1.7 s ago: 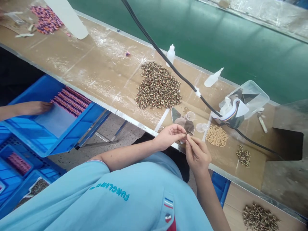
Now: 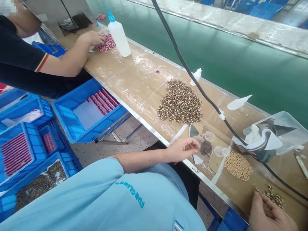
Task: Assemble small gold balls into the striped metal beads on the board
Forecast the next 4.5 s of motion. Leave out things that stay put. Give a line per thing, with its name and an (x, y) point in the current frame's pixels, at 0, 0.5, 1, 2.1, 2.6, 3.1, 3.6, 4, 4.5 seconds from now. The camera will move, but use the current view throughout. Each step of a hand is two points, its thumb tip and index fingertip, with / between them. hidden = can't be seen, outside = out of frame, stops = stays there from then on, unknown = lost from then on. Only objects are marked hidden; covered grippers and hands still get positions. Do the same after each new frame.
striped metal bead: hidden hidden (187, 124) (202, 140) stops
left hand: (197, 151)/(198, 149) (179, 121)/(180, 124) (184, 126)/(187, 127) (205, 142)/(200, 140) stops

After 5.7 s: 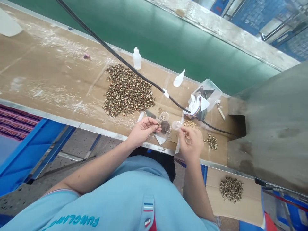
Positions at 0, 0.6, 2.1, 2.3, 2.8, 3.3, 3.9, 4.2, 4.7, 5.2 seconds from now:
striped metal bead: (159, 124) (159, 125) (163, 132) stops
thin wooden pick: (179, 128) (185, 136) (166, 133) (166, 133) (166, 134) (167, 134) (167, 134) (166, 134) hidden hidden
left hand: (160, 126)/(156, 124) (161, 127)/(156, 125) (165, 132)/(161, 131) (165, 132)/(161, 131) (166, 134)/(162, 132) (167, 135)/(163, 133) (167, 135)/(163, 134) (167, 136)/(163, 133) (165, 133)/(161, 132) (165, 133)/(161, 132)
right hand: (181, 130)/(180, 129) (187, 138)/(185, 139) (168, 136)/(165, 135) (168, 137)/(165, 135) (168, 137)/(166, 136) (168, 137)/(165, 136) (168, 138)/(166, 136) (167, 137)/(165, 135) (167, 140)/(161, 133) (168, 139)/(163, 133)

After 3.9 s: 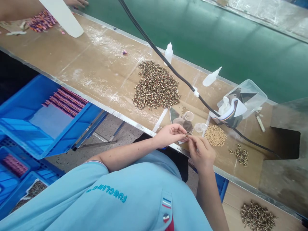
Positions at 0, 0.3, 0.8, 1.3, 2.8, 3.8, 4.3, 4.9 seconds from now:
striped metal bead: hidden hidden hidden hidden hidden hidden (151, 106) (178, 120)
thin wooden pick: (189, 135) (189, 135) hidden hidden hidden hidden (184, 120) (188, 121)
left hand: (190, 137)/(186, 134) (190, 137)/(186, 134) (189, 134)/(184, 132) (189, 133)/(184, 132) (189, 138)/(185, 135) (148, 107)/(150, 108) (147, 108)/(151, 108) (181, 120)/(177, 120)
right hand: (190, 139)/(188, 137) (190, 139)/(188, 136) (189, 142)/(185, 133) (190, 141)/(186, 133) (189, 140)/(188, 138) (223, 145)/(225, 143) (188, 122)/(189, 119) (193, 120)/(194, 120)

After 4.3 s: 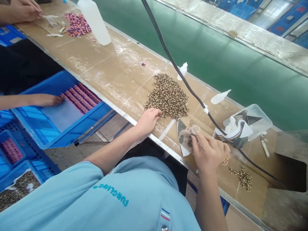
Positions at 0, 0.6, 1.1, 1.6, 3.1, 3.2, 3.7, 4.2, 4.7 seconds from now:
striped metal bead: (161, 115) (186, 132) (186, 133) (186, 135) (186, 136) (186, 136) (186, 136) (186, 136) (190, 140)
thin wooden pick: (192, 133) (196, 134) (193, 138) (192, 138) (192, 139) (192, 139) (197, 135) (196, 148) (214, 159)
left hand: (157, 116)/(160, 117) (189, 133)/(184, 132) (188, 135)/(184, 134) (188, 136)/(185, 135) (188, 137)/(184, 136) (187, 137)/(184, 136) (187, 138)/(184, 136) (186, 138)/(184, 136) (191, 143)/(187, 140)
right hand: (195, 136)/(196, 133) (200, 134)/(201, 135) (202, 143)/(199, 143) (200, 142)/(196, 142) (198, 143)/(195, 142) (198, 143)/(195, 142) (201, 138)/(199, 136) (199, 153)/(200, 152) (215, 163)/(213, 163)

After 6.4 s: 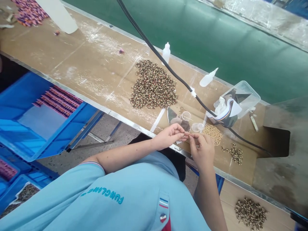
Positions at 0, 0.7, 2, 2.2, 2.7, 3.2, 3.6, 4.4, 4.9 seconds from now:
thin wooden pick: (189, 134) (189, 135) (188, 143) (189, 140) stops
right hand: (190, 137)/(189, 137) (193, 137)/(191, 137) (191, 145)/(190, 147) (191, 142)/(191, 143) (189, 141)/(187, 140) stops

